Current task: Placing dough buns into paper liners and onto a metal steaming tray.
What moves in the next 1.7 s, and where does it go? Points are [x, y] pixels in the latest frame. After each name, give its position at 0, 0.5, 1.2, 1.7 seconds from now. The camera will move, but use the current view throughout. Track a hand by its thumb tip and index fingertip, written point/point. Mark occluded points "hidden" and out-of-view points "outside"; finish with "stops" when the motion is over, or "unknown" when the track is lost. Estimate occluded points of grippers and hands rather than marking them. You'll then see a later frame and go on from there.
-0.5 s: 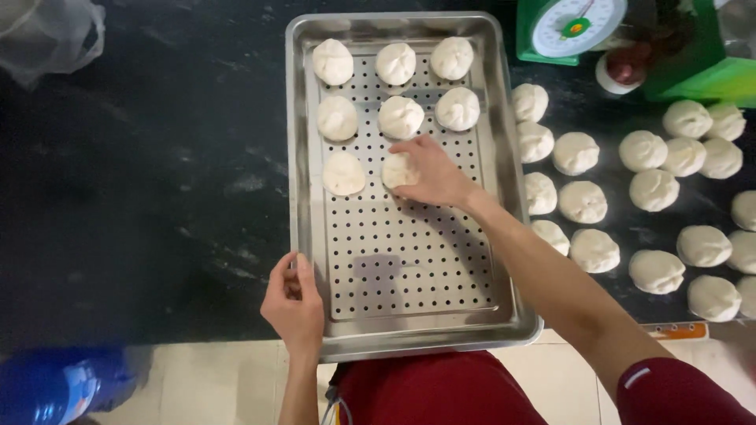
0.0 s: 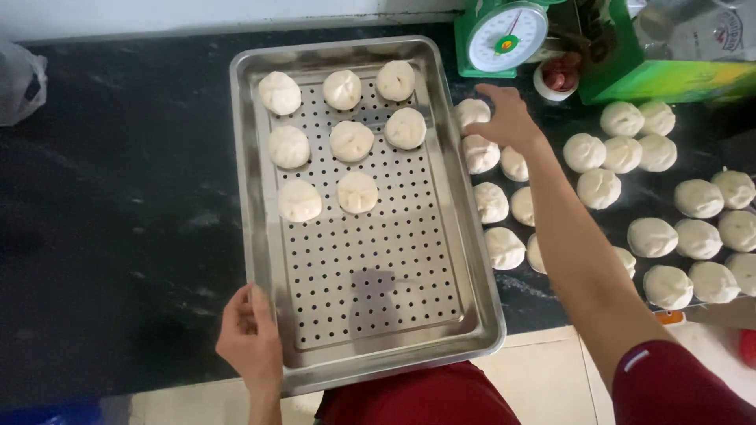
white dough bun: [472, 114] [464, 98] [414, 178] [414, 178]
left hand: [262, 297]/[252, 289] [246, 295]/[242, 289] [264, 293]/[255, 289] [255, 287]/[250, 280]
right hand: [467, 131]/[477, 87] [450, 121]/[464, 77] [460, 168]/[465, 135] [499, 173]/[516, 131]

